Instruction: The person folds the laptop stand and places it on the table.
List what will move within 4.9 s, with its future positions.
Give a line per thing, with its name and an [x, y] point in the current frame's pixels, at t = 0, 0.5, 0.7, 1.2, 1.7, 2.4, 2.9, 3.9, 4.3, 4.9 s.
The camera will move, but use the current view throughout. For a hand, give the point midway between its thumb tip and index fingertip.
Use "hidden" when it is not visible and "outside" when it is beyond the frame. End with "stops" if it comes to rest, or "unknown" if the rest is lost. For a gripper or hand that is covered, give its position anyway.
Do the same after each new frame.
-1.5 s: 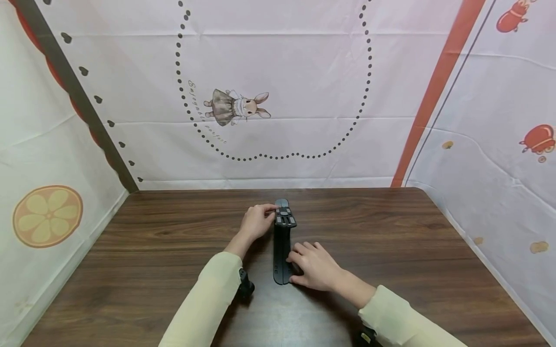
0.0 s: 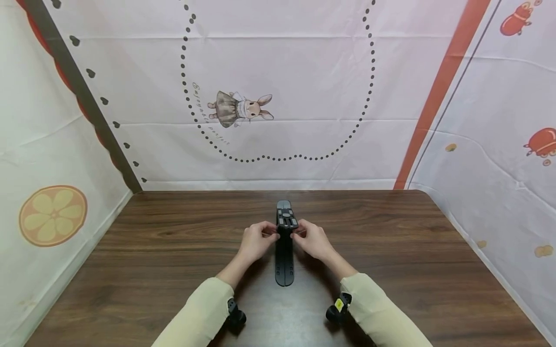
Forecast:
left hand: [275, 233] [275, 234] [275, 233] [274, 233] [275, 229] [275, 227] [275, 223] [275, 216] stops
right hand: [289, 234] [290, 235] [290, 235] [289, 233] [289, 229] [289, 227] [290, 225] [289, 217] stops

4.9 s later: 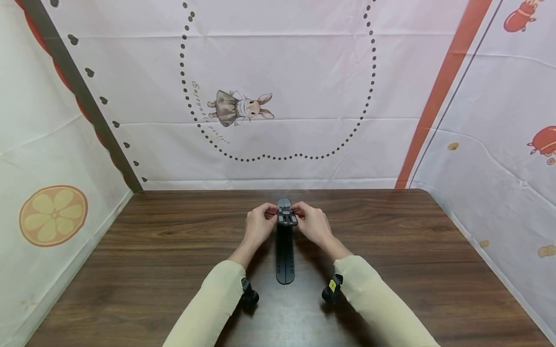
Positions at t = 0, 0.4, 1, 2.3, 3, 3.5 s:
left hand: [275, 212] [275, 217] [275, 224] [274, 230] stops
right hand: [289, 213] [289, 218] [288, 225] [288, 231] stops

